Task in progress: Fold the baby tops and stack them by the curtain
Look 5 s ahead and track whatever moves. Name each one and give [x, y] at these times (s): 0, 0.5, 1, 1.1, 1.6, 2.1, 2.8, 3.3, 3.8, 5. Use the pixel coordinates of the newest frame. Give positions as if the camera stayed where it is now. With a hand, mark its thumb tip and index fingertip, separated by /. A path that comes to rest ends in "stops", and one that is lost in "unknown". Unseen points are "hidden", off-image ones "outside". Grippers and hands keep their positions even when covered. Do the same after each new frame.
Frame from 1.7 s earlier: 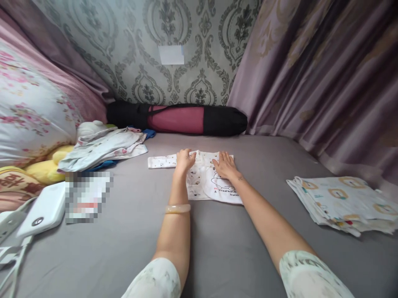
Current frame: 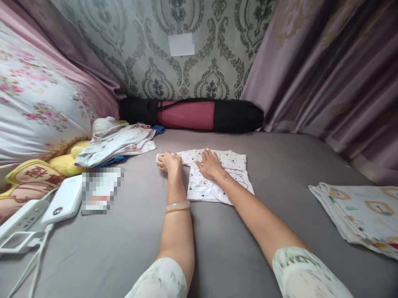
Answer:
left hand: [175, 155]/[171, 154] [165, 158]/[159, 156] [162, 148]/[161, 150] [161, 147]/[159, 148] [164, 140]/[163, 141] [163, 143]/[162, 143] [175, 136]/[172, 140] [192, 136]/[190, 137] [217, 146]/[217, 147] [199, 162]/[202, 151]
right hand: [197, 162]/[203, 152] [199, 162]/[203, 153] [192, 157]/[192, 157] [191, 159]/[191, 157] [183, 161]/[191, 152] [187, 157]/[190, 151] [181, 164]/[187, 152] [224, 151]/[217, 152] [231, 153]/[224, 154] [227, 164]/[226, 148]

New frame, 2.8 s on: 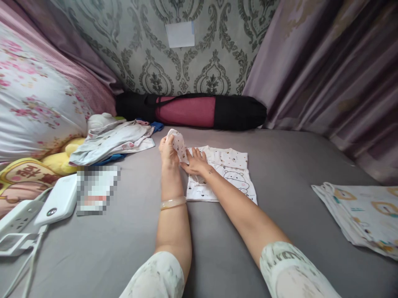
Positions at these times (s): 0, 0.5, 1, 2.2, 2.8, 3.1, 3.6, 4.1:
left hand: [174, 134]/[170, 138] [192, 133]/[190, 134] [218, 144]/[218, 145] [199, 160]/[202, 149] [210, 155]/[215, 146] [213, 158]/[215, 153] [214, 157]/[210, 152] [213, 155]/[202, 150]
right hand: [180, 162]/[187, 150] [225, 149]/[218, 150] [232, 151]/[225, 152] [228, 162]/[227, 146] [225, 159]/[224, 148] [218, 163]/[216, 152] [218, 163]/[217, 154] [218, 161]/[224, 153]

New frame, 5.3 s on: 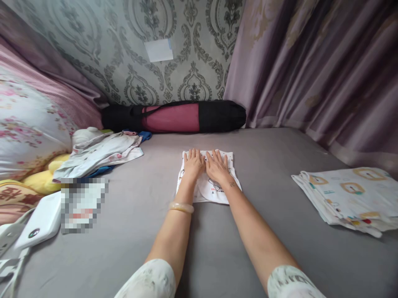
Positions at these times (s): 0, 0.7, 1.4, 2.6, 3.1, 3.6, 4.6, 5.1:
left hand: [202, 157]/[197, 151] [199, 157]/[193, 153] [199, 160]/[193, 152] [205, 190]/[206, 178] [200, 197]/[207, 196] [197, 203]/[200, 202] [184, 192]/[183, 196] [179, 196]/[185, 198]
right hand: [208, 161]/[208, 153] [203, 164]/[202, 155] [205, 168]/[205, 157] [218, 185]/[220, 172] [209, 200]/[207, 184] [216, 211]/[208, 196] [234, 197]/[229, 195] [239, 199]/[228, 198]

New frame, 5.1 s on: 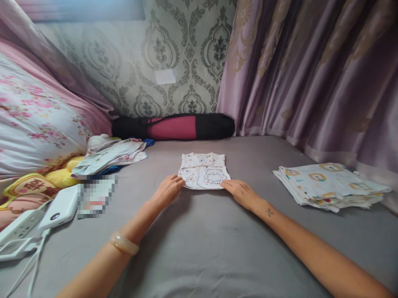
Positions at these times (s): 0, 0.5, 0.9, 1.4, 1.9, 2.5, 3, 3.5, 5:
left hand: [180, 187]/[184, 189] [179, 186]/[185, 188] [183, 166]/[186, 165] [185, 158]/[188, 157] [186, 160]/[187, 159] [185, 158]/[185, 159] [185, 158]/[183, 158] [200, 160]/[199, 157] [193, 162]/[187, 158]
right hand: [229, 189]/[220, 189] [235, 189]/[226, 192] [228, 166]/[221, 164] [224, 159]/[219, 158] [224, 159]/[220, 158] [223, 157]/[223, 155] [223, 158]/[224, 157] [204, 163]/[201, 156] [212, 163]/[218, 158]

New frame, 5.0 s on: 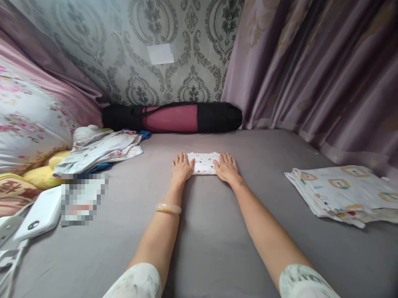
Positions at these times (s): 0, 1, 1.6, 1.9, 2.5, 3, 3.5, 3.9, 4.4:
left hand: [193, 160]/[186, 155] [202, 160]/[198, 153] [202, 160]/[199, 154] [200, 161]/[198, 156] [174, 147]/[181, 148] [170, 148]/[178, 149] [167, 148]/[176, 148] [174, 146]/[180, 146] [197, 160]/[199, 157]
right hand: [215, 161]/[221, 155] [209, 161]/[210, 153] [206, 162]/[205, 155] [204, 164]/[203, 157] [193, 164]/[195, 157] [187, 162]/[190, 156] [177, 165]/[179, 155] [180, 164]/[180, 152] [199, 163]/[198, 156]

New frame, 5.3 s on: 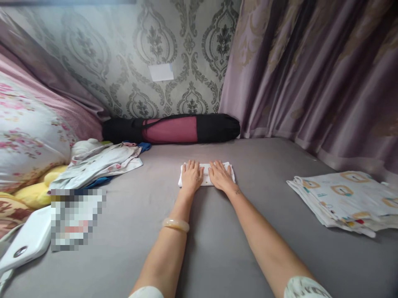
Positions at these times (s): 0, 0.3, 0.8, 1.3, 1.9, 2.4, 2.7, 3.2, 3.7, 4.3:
white patterned baby top: [206, 175] [208, 174] [209, 174] [205, 174] [206, 171] [208, 156] [208, 169] [209, 176] stops
left hand: [202, 168]/[200, 163] [199, 169]/[194, 165] [198, 168]/[194, 167] [188, 166]/[189, 165] [187, 163]/[188, 159] [186, 150]/[189, 147] [183, 172]/[190, 171] [186, 174]/[193, 170] [204, 172]/[203, 164] [204, 171]/[203, 166]
right hand: [210, 168]/[210, 162] [216, 168]/[219, 163] [219, 166]/[218, 165] [226, 167]/[221, 164] [228, 164]/[223, 161] [234, 153]/[226, 148] [231, 169]/[225, 168] [220, 165]/[216, 165] [206, 173]/[203, 164] [207, 173]/[204, 166]

